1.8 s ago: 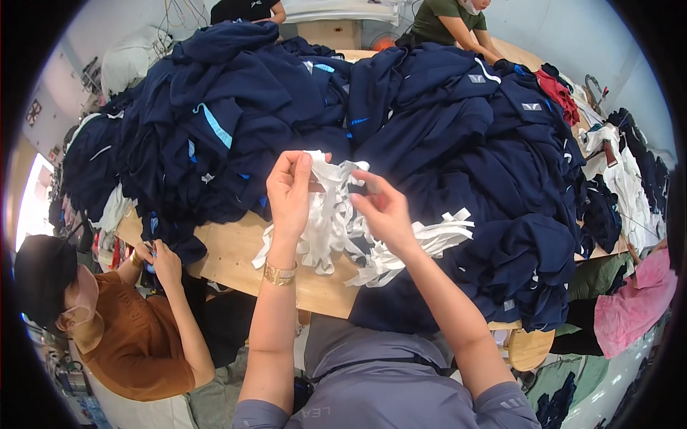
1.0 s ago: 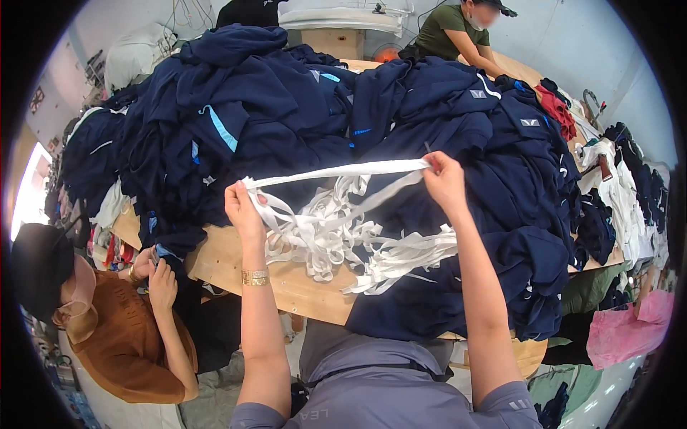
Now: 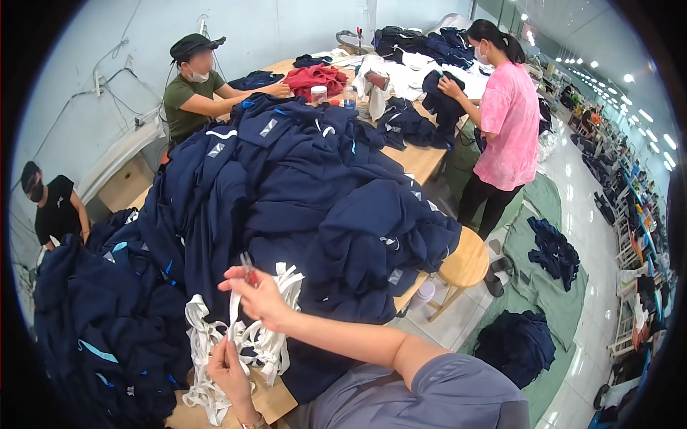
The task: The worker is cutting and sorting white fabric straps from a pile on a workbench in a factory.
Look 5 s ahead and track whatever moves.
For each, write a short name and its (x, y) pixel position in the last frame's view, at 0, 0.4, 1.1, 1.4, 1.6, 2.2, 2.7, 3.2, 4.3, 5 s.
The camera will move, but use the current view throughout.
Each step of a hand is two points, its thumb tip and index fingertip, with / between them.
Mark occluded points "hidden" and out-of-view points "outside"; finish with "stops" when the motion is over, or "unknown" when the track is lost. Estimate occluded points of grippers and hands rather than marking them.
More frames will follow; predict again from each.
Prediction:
small thread snips: (249, 270) (238, 321) (286, 275) (297, 278) (304, 281) (281, 301) (294, 283) (289, 356) (283, 358) (272, 343)
white fabric strap: (234, 311) (231, 336) (264, 315) (264, 321) (271, 313) hidden hidden hidden hidden hidden
white fabric strap: hidden hidden hidden hidden hidden (264, 332) (270, 319) hidden hidden hidden
left hand: (228, 345)/(222, 334) (240, 346)/(240, 333) (253, 350)/(255, 355) (250, 357)/(251, 360) (260, 349)/(257, 350) (262, 353)/(261, 354) (263, 349)/(262, 350) (263, 355)/(265, 360) (268, 357)/(272, 360) (270, 355)/(271, 359)
right hand: (231, 281)/(227, 278) (228, 323)/(216, 316) (268, 276)/(262, 267) (278, 269)/(274, 262) (286, 292)/(284, 293) (264, 311)/(276, 319) (279, 290)/(286, 299) (283, 345)/(283, 364) (273, 352)/(285, 365) (268, 348)/(277, 357)

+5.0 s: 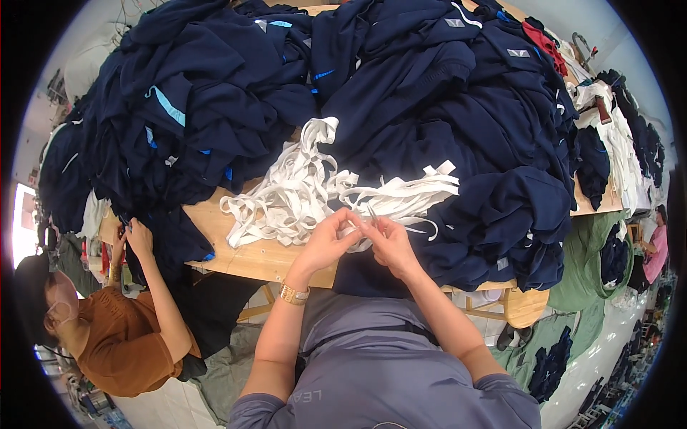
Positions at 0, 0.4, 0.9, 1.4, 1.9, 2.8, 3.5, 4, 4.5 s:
small thread snips: (375, 220) (466, 169) (438, 212) (373, 231) (372, 234) (383, 212) (408, 222) (373, 234) (373, 232)
white fabric strap: (356, 227) (402, 201) (398, 201) hidden hidden hidden hidden hidden hidden
white fabric strap: hidden hidden hidden (358, 223) (359, 222) (364, 223) (395, 199) hidden hidden
left hand: (363, 228)/(358, 231) (354, 222)/(356, 228) (356, 215)/(354, 220) (357, 214)/(356, 217) (362, 217)/(362, 222) (369, 231)/(364, 228) (356, 213)/(356, 218) (357, 217)/(357, 223) (360, 218)/(361, 230)
right hand: (368, 221)/(366, 235) (452, 172)/(449, 180) (446, 199)/(426, 205) (376, 219)/(363, 237) (373, 218)/(365, 239) (373, 215)/(373, 225) (414, 205)/(397, 222) (373, 218)/(364, 237) (375, 218)/(367, 239)

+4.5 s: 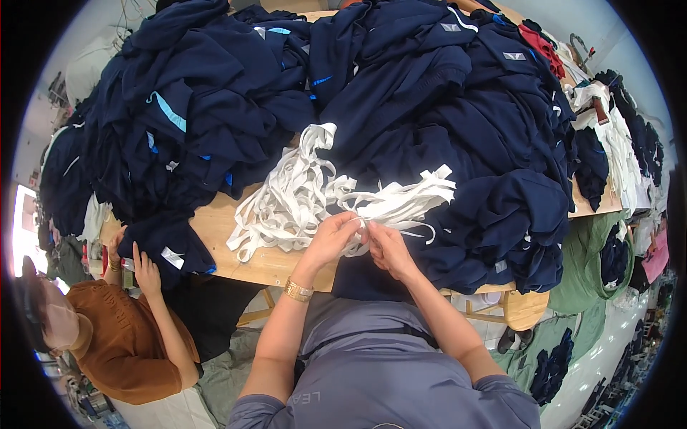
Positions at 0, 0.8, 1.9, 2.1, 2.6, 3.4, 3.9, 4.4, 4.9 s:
small thread snips: (371, 236) (423, 201) (365, 236) (367, 233) (371, 226) (461, 173) (467, 171) (387, 231) (397, 240)
white fabric strap: (360, 225) (385, 209) hidden hidden hidden hidden hidden hidden hidden
white fabric strap: hidden hidden (355, 223) (356, 222) (361, 219) (401, 195) (399, 198) (395, 199) hidden
left hand: (358, 222)/(359, 234) (359, 226)/(361, 232) (354, 220)/(352, 228) (356, 219)/(353, 229) (358, 226)/(355, 228) (358, 215)/(358, 223) (344, 220)/(343, 227) (345, 216)/(351, 225) (345, 218)/(342, 219)
right hand: (373, 222)/(366, 243) (410, 194)/(409, 203) (367, 221)/(361, 242) unknown

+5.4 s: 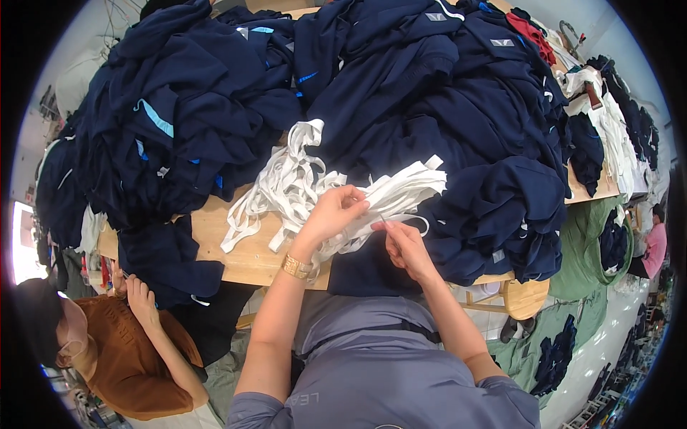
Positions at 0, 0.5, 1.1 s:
right hand: (389, 222)/(373, 230) (385, 200)/(367, 212) (380, 203)/(367, 221)

